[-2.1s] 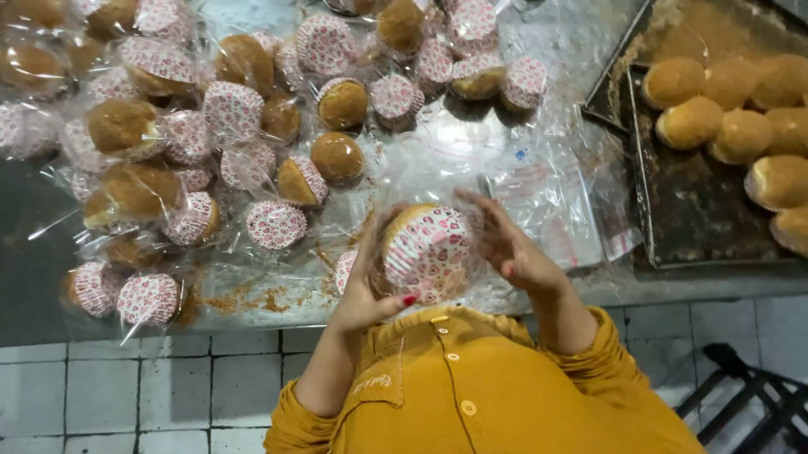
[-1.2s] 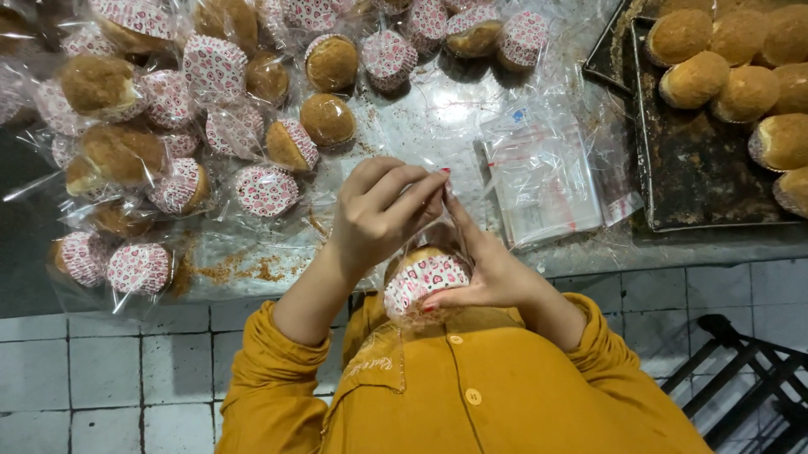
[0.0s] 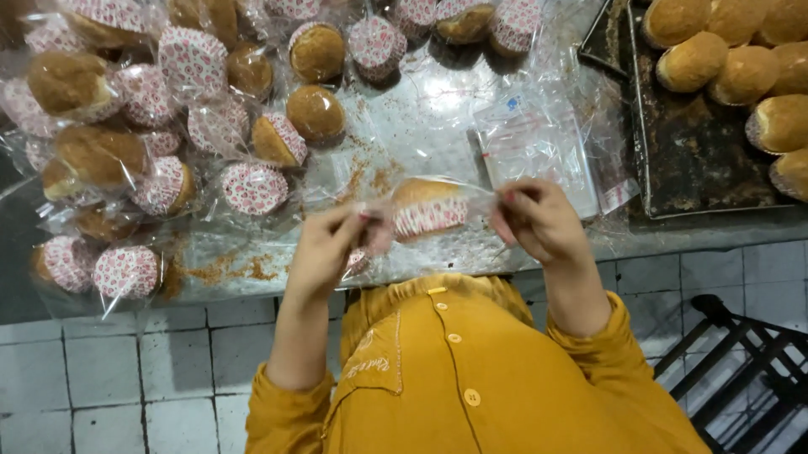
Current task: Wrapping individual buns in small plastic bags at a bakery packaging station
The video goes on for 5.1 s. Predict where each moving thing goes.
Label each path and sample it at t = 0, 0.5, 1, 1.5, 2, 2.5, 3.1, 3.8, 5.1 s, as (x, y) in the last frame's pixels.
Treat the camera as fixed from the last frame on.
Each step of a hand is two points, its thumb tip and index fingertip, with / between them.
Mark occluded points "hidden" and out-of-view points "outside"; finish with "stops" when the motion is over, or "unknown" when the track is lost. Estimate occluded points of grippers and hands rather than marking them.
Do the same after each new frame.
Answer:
bagged bun in pink patterned paper cup: (427, 208) (415, 202) (411, 193) hidden hidden hidden hidden hidden hidden
bagged bun in pink patterned paper cup: (317, 52) (317, 52) (317, 52) (298, 23) (290, 32) (404, 189) (414, 292) (466, 225) (414, 209)
left hand: (376, 210)/(388, 219) (387, 207)/(381, 181) (387, 196)/(383, 187) (146, 33)/(134, 32) (284, 186)/(273, 169) (405, 230)/(371, 191) (454, 201)/(455, 189) (251, 198)/(253, 178) (356, 193)/(369, 187)
right hand: (505, 197)/(498, 194) (461, 197)/(458, 181) (426, 179)/(428, 162) (307, 20)/(326, 53) (323, 82)/(340, 66) (451, 261)/(444, 133) (439, 318)/(458, 193) (458, 238)/(522, 144) (497, 185)/(488, 184)

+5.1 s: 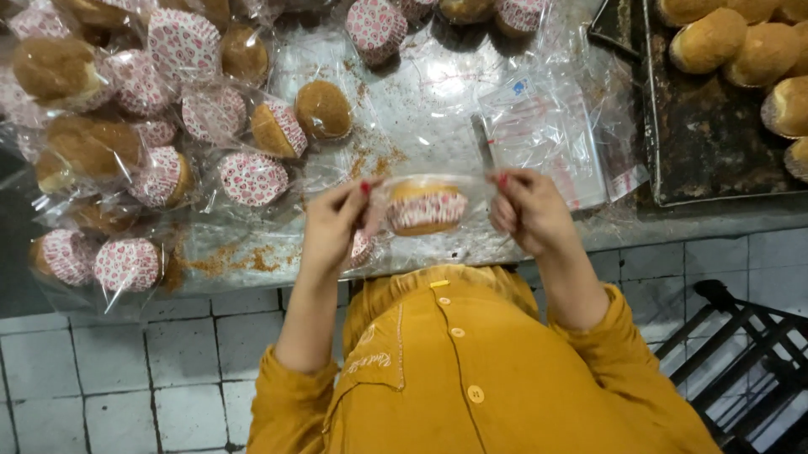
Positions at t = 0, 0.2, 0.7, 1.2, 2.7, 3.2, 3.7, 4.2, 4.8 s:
bagged bun in pink patterned paper cup: (424, 208) (414, 120) (413, 191) (381, 167) hidden hidden hidden hidden hidden
bagged bun in pink patterned paper cup: (375, 28) (375, 28) (375, 28) (375, 28) (399, 201) (417, 181) (423, 229) (434, 281) (448, 220)
left hand: (360, 186)/(374, 179) (325, 154)/(380, 156) (388, 193)/(379, 165) (359, 154)/(350, 154) (398, 240)/(361, 182) (347, 228)/(342, 164) (413, 284)/(373, 175) (461, 216)/(456, 199) (183, 161)/(150, 116)
right hand: (505, 176)/(496, 175) (529, 123)/(479, 141) (443, 185)/(444, 161) (436, 125)/(447, 119) (442, 195)/(444, 144) (434, 202)/(454, 155) (427, 256)/(442, 152) (443, 298)/(454, 198) (471, 221)/(533, 134)

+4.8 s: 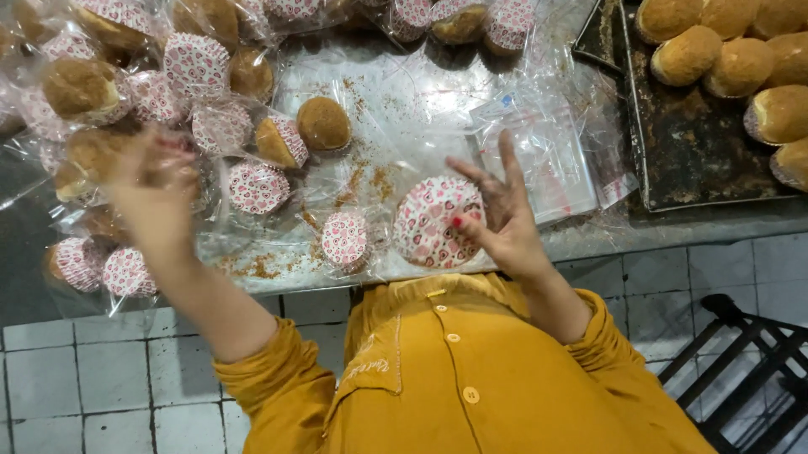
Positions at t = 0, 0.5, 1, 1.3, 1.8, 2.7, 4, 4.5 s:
bagged bun in pink patterned paper cup: (439, 222) (428, 211) (417, 199) (405, 145) (410, 197) hidden hidden hidden
bagged bun in pink patterned paper cup: (458, 20) (458, 20) (458, 20) (458, 20) (459, 19) (460, 16) (424, 264) (425, 258)
left hand: (188, 163)/(160, 121) (389, 184)/(405, 171) (346, 157)/(362, 154) (379, 196)/(373, 178) (387, 198)/(368, 168) (290, 105)/(289, 89) (435, 214)/(433, 206) (292, 174)/(300, 170)
right hand: (456, 216)/(509, 131) (476, 192)/(476, 187) (480, 148)/(473, 145) (461, 189)/(461, 171) (435, 190)/(438, 165) (459, 3)/(481, 21) (438, 282)/(446, 179) (436, 286)/(453, 170)

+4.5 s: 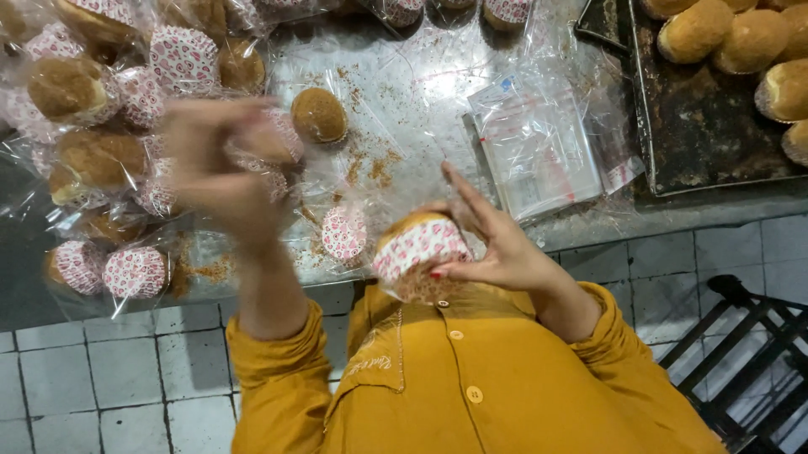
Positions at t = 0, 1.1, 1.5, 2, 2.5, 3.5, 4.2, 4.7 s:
bagged bun in pink patterned paper cup: (420, 255) (408, 181) (402, 194) (409, 164) (419, 215) (333, 114) hidden hidden
bagged bun in pink patterned paper cup: (318, 116) (318, 116) (318, 116) (318, 116) (318, 116) (318, 116) (319, 99) (413, 212)
left hand: (278, 173)/(286, 167) (378, 196)/(383, 187) (372, 186)/(372, 161) (366, 160)/(377, 161) (390, 219)/(388, 202) (298, 128)/(302, 123) (320, 208)/(314, 192) (416, 240)/(392, 149)
right hand: (434, 282)/(448, 162) (500, 163)/(485, 152) (445, 177)/(443, 150) (484, 147)/(473, 132) (459, 208)/(455, 194) (431, 140)/(436, 131) (291, 107)/(321, 75) (457, 222)/(402, 130)

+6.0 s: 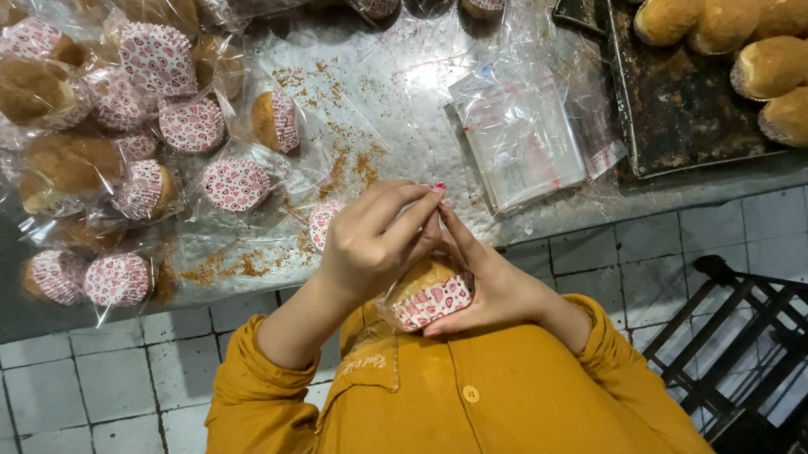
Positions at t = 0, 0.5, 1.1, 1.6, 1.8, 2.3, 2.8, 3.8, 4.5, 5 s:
bagged bun in pink patterned paper cup: (427, 293) (438, 241) (418, 211) (388, 135) (394, 132) (403, 193) (337, 104) hidden hidden hidden
bagged bun in pink patterned paper cup: (429, 4) (429, 4) (429, 4) hidden hidden hidden hidden (405, 156) (414, 258) (429, 229)
left hand: (444, 209)/(442, 198) (171, 181)/(156, 156) (390, 197)/(396, 186) (322, 161)/(352, 161) (359, 184)/(359, 175) (373, 196)/(360, 172) (296, 94)/(287, 96) (378, 132)/(377, 114) (280, 225)/(273, 202) (398, 212)/(372, 164)
right hand: (433, 339)/(444, 199) (447, 254)/(491, 147) (480, 192)/(451, 188) (482, 137)/(456, 136) (453, 178)/(450, 162) (428, 184)/(431, 159) (425, 101)/(425, 96) (412, 186)/(439, 74) (418, 294)/(440, 157) (426, 257)/(478, 137)

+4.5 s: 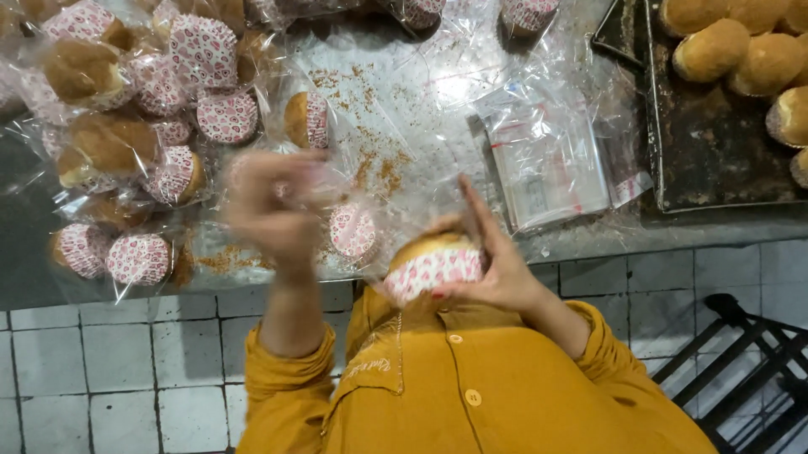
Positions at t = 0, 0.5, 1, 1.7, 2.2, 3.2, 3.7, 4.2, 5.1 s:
bagged bun in pink patterned paper cup: (433, 267) (446, 241) (419, 206) (424, 201) (426, 187) hidden hidden hidden hidden
bagged bun in pink patterned paper cup: (353, 231) (353, 231) (353, 231) (353, 231) (353, 231) (336, 233) hidden hidden hidden
bagged bun in pink patterned paper cup: (260, 176) (260, 176) (260, 176) (260, 176) (260, 176) (260, 176) (260, 176) (292, 232) (412, 263)
left hand: (312, 224)/(309, 202) (426, 222)/(403, 172) (372, 205)/(381, 205) (396, 202)/(391, 185) (401, 188)/(392, 180) (288, 288)/(279, 271) (355, 308)/(345, 283) (300, 296)/(245, 280) (412, 230)/(411, 204)
right hand: (435, 304)/(471, 171) (446, 268)/(510, 155) (488, 188)/(482, 184) (462, 199)/(460, 181) (450, 179)/(455, 157) (351, 269)/(302, 232) unknown

